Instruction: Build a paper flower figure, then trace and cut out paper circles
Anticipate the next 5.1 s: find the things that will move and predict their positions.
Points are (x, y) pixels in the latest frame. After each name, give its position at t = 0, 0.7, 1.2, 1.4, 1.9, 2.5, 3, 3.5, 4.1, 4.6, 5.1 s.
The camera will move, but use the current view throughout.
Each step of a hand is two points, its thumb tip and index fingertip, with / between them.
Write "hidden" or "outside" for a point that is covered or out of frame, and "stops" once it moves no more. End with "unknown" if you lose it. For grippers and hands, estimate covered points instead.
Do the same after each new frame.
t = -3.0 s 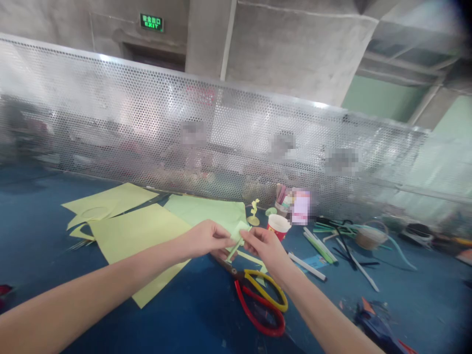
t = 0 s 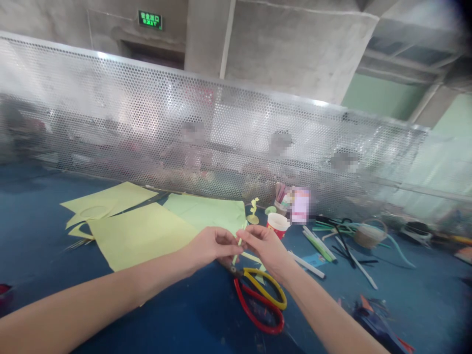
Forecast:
small light green paper piece: (239, 245) (242, 237) (242, 235) (239, 239) (233, 242) (233, 245) (233, 243) (232, 242) (234, 243) (230, 250) (230, 248)
left hand: (245, 249)/(239, 251) (243, 250)/(239, 248) (243, 245)/(238, 254) (242, 246)/(244, 250) (238, 243)/(243, 242) (238, 250)/(239, 249) (234, 244)/(230, 246) (233, 232)/(231, 239) (234, 245)/(231, 247) (236, 245)/(234, 258) (234, 245)/(237, 255)
right hand: (240, 231)/(241, 241) (244, 225)/(241, 230) (246, 224)/(241, 230) (242, 228)/(236, 233) (238, 234)/(231, 234) (239, 238)/(240, 238) (236, 237)/(239, 239) (240, 234)/(244, 236) (239, 236)/(244, 238) (237, 238)/(240, 241) (236, 236)/(236, 240)

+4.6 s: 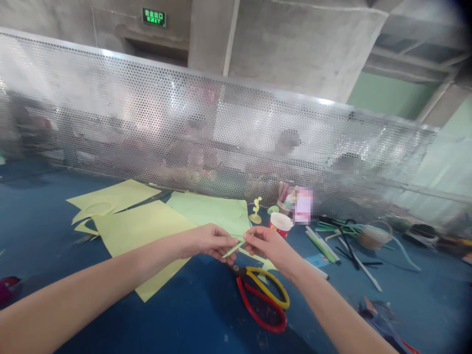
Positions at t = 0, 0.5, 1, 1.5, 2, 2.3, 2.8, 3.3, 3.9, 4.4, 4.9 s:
small light green paper piece: (235, 248) (235, 246) (236, 244) (236, 245) (236, 247) (236, 247) (238, 241) (237, 237) (233, 250) outside outside
left hand: (241, 243)/(239, 256) (239, 243)/(242, 253) (238, 247)/(240, 251) (236, 250)/(233, 243) (235, 246)/(236, 234) (235, 246)/(233, 237) (236, 238)/(235, 232) (238, 245)/(235, 237) (229, 259)/(234, 258) outside outside
right hand: (242, 236)/(244, 240) (241, 235)/(241, 238) (240, 239)/(244, 242) (237, 239)/(242, 236) (244, 243)/(243, 245) (246, 245)/(246, 248) (252, 238)/(248, 236) (241, 234)/(241, 233) (236, 258)/(234, 257) outside outside

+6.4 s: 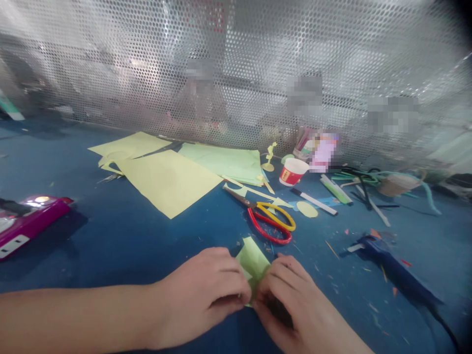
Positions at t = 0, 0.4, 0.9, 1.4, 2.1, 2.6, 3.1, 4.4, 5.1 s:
small light green paper piece: (252, 267) (253, 267) (252, 271) (254, 266) (256, 269) (257, 269) (255, 263) (259, 259) (268, 256)
left hand: (245, 302)/(247, 306) (249, 310)/(247, 307) (249, 301)/(247, 306) (246, 297)/(247, 306) (243, 290)/(246, 298) (246, 292)/(237, 298) (238, 286)/(248, 287) (243, 287)/(255, 273) (254, 281)/(261, 273)
right hand: (264, 298)/(262, 308) (269, 293)/(255, 296) (270, 298)/(254, 312) (265, 295)/(260, 303) (266, 301)/(261, 304) (271, 303)/(260, 299) (266, 297)/(254, 287) (273, 294)/(259, 283) (291, 265)/(277, 258)

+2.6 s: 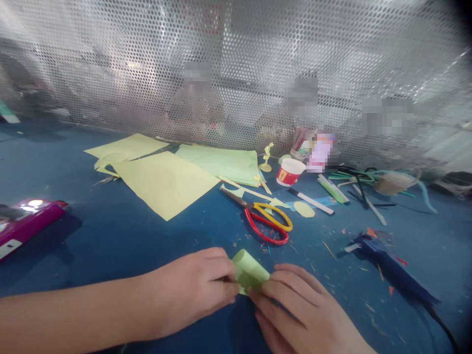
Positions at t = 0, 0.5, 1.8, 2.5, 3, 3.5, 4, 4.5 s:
small light green paper piece: (249, 271) (248, 266) (251, 262) (261, 258) (256, 256) (259, 252) (261, 249) (264, 248)
left hand: (237, 296)/(229, 301) (230, 290)/(239, 290) (235, 291)/(247, 276) (245, 284)/(254, 276) (242, 283)/(253, 266) (242, 276)/(255, 261) (243, 277)/(260, 258) (247, 276)/(262, 253)
right hand: (262, 306)/(251, 302) (258, 300)/(246, 290) (265, 297)/(251, 286) (283, 267)/(270, 260) (274, 291)/(260, 284) (275, 287)/(259, 270) (281, 283)/(263, 270) (285, 284)/(265, 267)

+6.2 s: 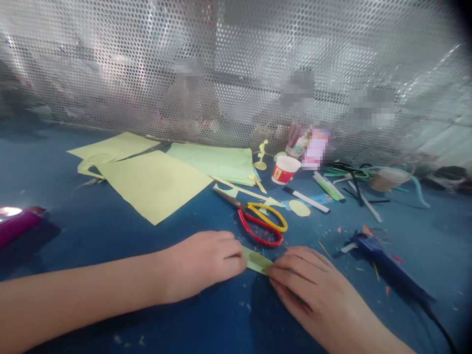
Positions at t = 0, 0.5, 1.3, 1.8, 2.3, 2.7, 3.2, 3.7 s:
small light green paper piece: (256, 261) (256, 259) (257, 253) (258, 249) (257, 246) (264, 238) (309, 184) (301, 188)
left hand: (237, 267)/(247, 273) (240, 258)/(250, 259) (244, 250)/(251, 251) (242, 247)/(250, 246) (248, 247)/(251, 246) (263, 233)/(260, 237) (313, 188)/(313, 188) (309, 187)/(301, 195)
right hand: (278, 277)/(266, 277) (279, 275)/(267, 277) (276, 269)/(268, 269) (276, 259)/(268, 259) (274, 258)/(265, 260) (277, 240)/(274, 245) (323, 195)/(316, 215) (311, 200)/(296, 214)

